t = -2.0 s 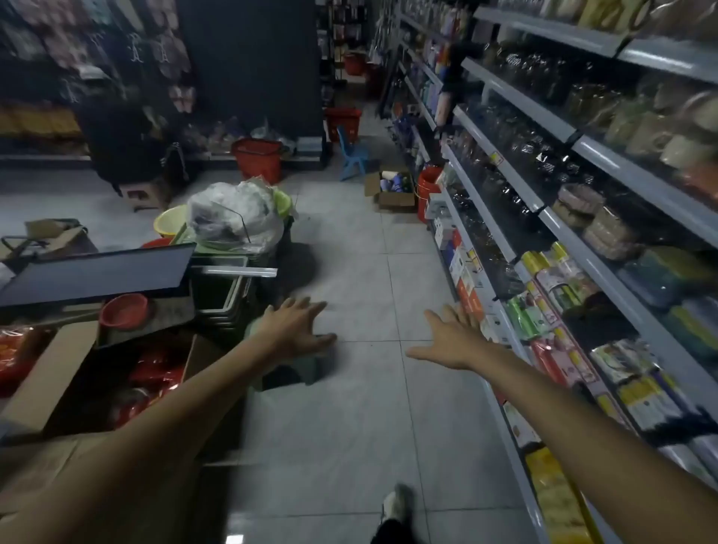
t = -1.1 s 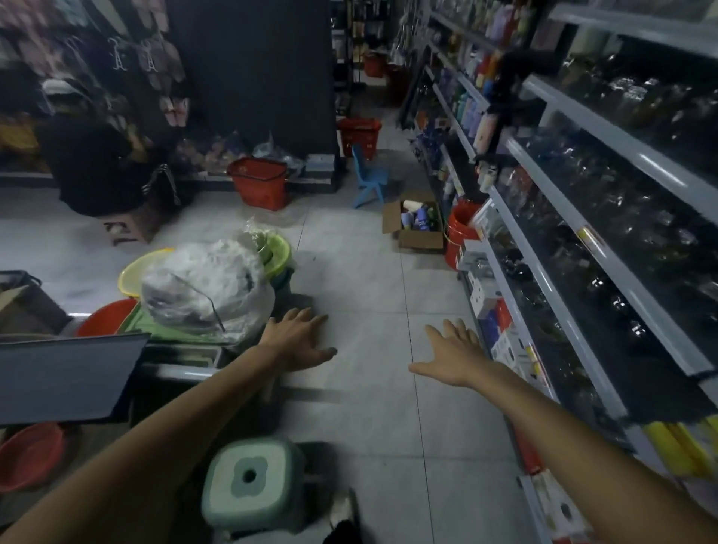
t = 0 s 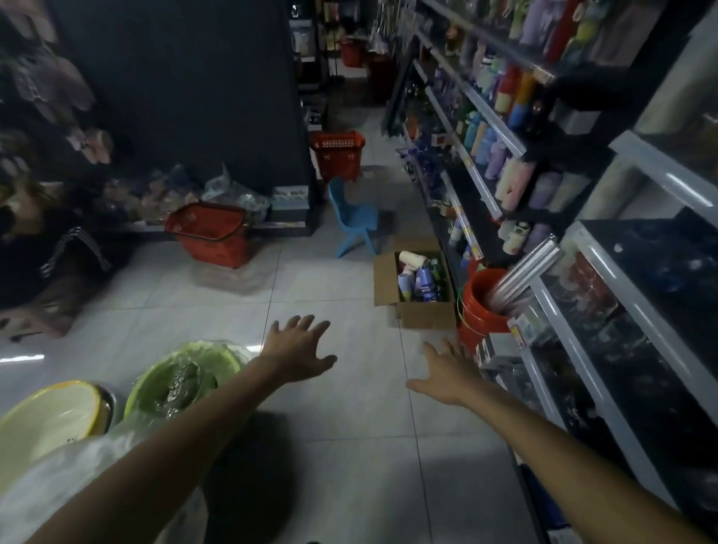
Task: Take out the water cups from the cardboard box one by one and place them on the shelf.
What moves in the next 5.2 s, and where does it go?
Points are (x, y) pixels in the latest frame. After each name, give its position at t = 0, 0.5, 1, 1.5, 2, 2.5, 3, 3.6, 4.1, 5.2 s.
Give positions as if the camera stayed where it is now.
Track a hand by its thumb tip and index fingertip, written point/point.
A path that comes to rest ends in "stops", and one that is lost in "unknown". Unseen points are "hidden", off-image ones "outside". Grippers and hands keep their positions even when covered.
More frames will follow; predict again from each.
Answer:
left hand: (337, 356)/(328, 317) (313, 240)/(310, 221) (330, 189)/(332, 177) (361, 149)/(367, 141) (385, 141)/(399, 138) (408, 153)/(426, 154) (428, 153)/(448, 158) (426, 187)/(435, 199) (415, 219)/(426, 229) (417, 236)/(430, 241)
right hand: (406, 378)/(426, 338) (372, 253)/(389, 230) (374, 206)/(390, 198) (391, 171)/(408, 169) (394, 161)/(412, 174) (408, 163)/(425, 184) (421, 175)/(438, 190) (412, 196)/(405, 213) (408, 224)/(407, 240) (402, 244)/(409, 250)

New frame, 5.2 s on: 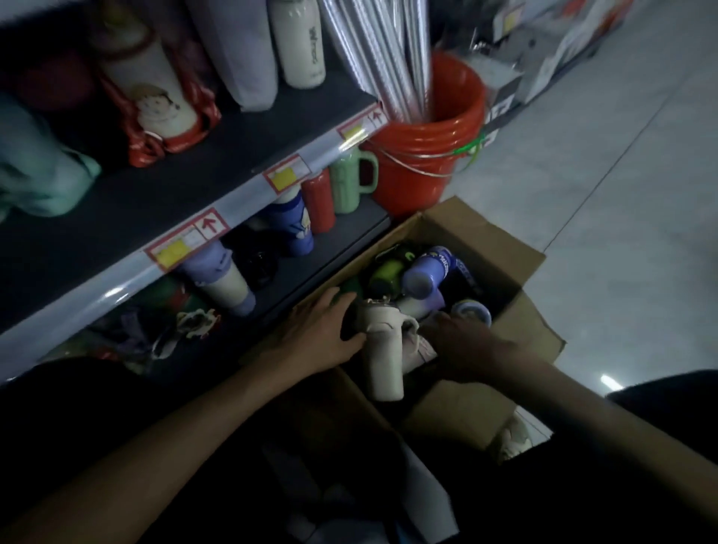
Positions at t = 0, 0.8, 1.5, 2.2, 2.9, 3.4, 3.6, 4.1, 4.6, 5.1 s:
cream tumbler with handle: (384, 350) (380, 344) (381, 345) (360, 275) (230, 265) (89, 270) outside outside outside outside
left hand: (365, 334)/(351, 291) (351, 346)/(347, 320) (330, 340)/(335, 334) (338, 280)/(336, 260) (190, 236)/(230, 231) outside/(119, 218) outside/(38, 207) outside outside outside
right hand: (422, 366)/(419, 336) (367, 355)/(399, 335) (351, 359)/(381, 327) (351, 316)/(362, 273) (267, 318)/(274, 272) (166, 301)/(163, 273) (55, 316)/(51, 251) outside outside outside

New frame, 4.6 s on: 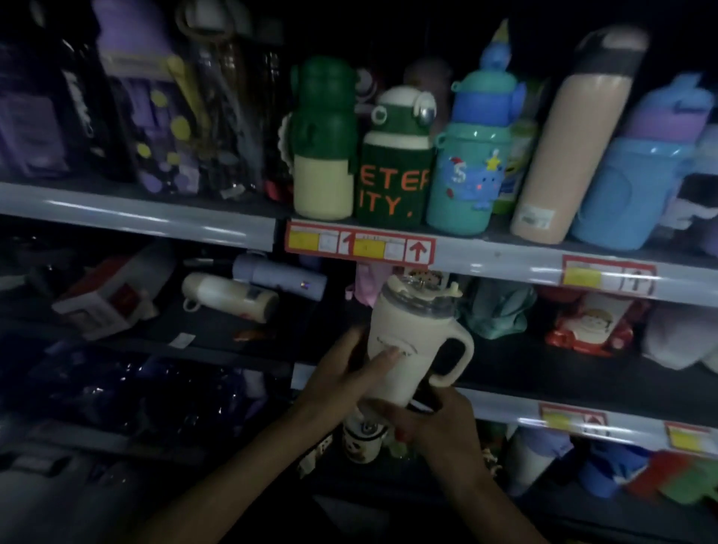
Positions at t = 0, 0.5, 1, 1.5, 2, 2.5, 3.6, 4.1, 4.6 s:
cream tumbler with handle: (406, 340) (387, 304) (369, 280) (359, 274) (356, 278) (358, 285) stops
left hand: (399, 348)/(393, 322) (376, 334)/(365, 319) (365, 308)/(352, 296) (356, 297)/(344, 287) (355, 311)/(339, 292) (390, 348)/(373, 311) outside outside outside
right hand: (375, 401)/(390, 368) (370, 354)/(383, 339) (359, 322)/(370, 310) (355, 310)/(366, 297) (357, 321)/(372, 306) (406, 361)/(424, 325) outside outside outside

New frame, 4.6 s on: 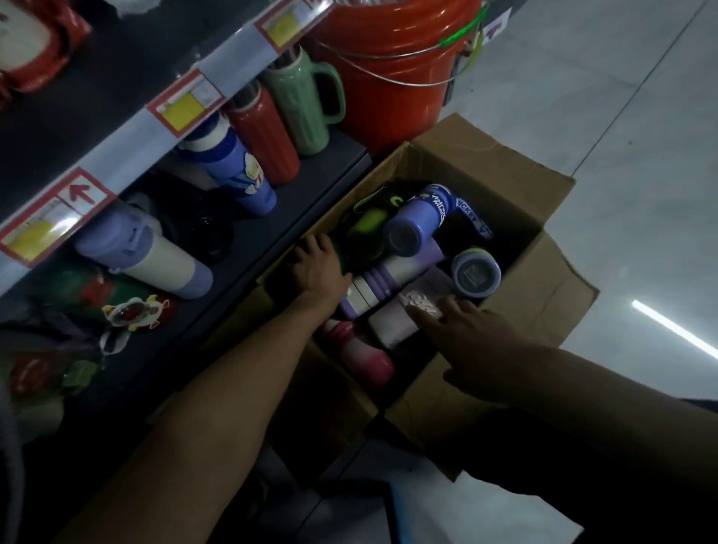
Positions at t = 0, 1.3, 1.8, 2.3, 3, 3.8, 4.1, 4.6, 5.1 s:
dark green tumbler: hidden (227, 266) (176, 237) (108, 241) outside outside outside outside outside
left hand: (352, 276)/(317, 239) (247, 259)/(207, 213) (169, 229)/(188, 199) (156, 282)/(145, 211) outside outside outside outside outside
right hand: (446, 363)/(408, 296) (323, 322)/(311, 223) (203, 337)/(238, 239) (184, 317)/(188, 216) outside outside outside outside outside

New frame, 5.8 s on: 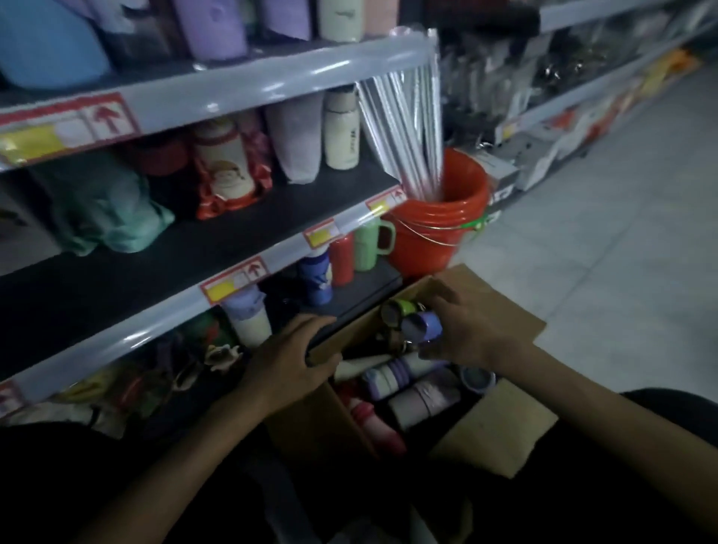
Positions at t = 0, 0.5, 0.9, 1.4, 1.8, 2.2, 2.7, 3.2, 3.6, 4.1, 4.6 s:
blue Mickey Mouse bottle: (422, 326) (422, 326) (422, 326) (431, 325) (404, 323) (366, 322) (382, 311) (349, 304) (281, 292) (142, 300) outside
left hand: (341, 352)/(335, 314) (410, 372)/(415, 324) (420, 346)/(441, 314) (410, 339)/(432, 312) (393, 352)/(388, 307) (335, 330)/(344, 333) (351, 333)/(366, 334) (330, 334)/(333, 326) (255, 323)/(272, 311) (151, 366)/(101, 318) (0, 347)/outside
right hand: (417, 353)/(422, 305) (477, 419)/(463, 377) (484, 418)/(475, 405) (476, 403)/(465, 380) (459, 379)/(462, 369) (389, 337)/(378, 343) (379, 310)/(380, 308) (352, 318)/(369, 309) (316, 340)/(310, 329) (115, 366)/(141, 339) outside/(14, 323)

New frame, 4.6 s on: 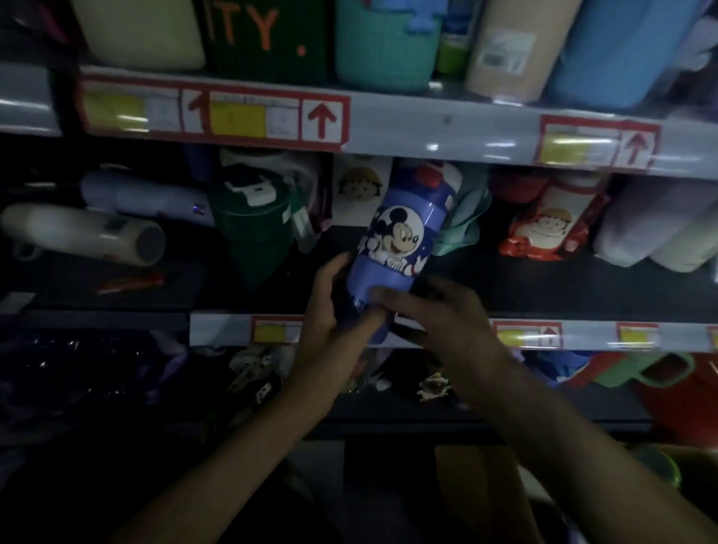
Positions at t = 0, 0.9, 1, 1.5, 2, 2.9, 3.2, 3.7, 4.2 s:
blue Mickey Mouse bottle: (398, 241) (375, 194) (373, 192) (361, 189) (363, 204) (363, 204) (363, 204) hidden hidden
left hand: (378, 301)/(355, 250) (372, 261)/(349, 211) (373, 257)/(351, 208) (361, 255)/(348, 206) (364, 279)/(347, 224) (495, 381)/(482, 313) (624, 486)/(616, 394) outside/(689, 533) (679, 525)/(716, 495)
right hand: (373, 298)/(382, 283) (361, 248)/(374, 229) (358, 244)/(373, 228) (349, 233)/(368, 222) (382, 261)/(396, 233) (566, 413)/(569, 337) outside/(710, 445) outside outside

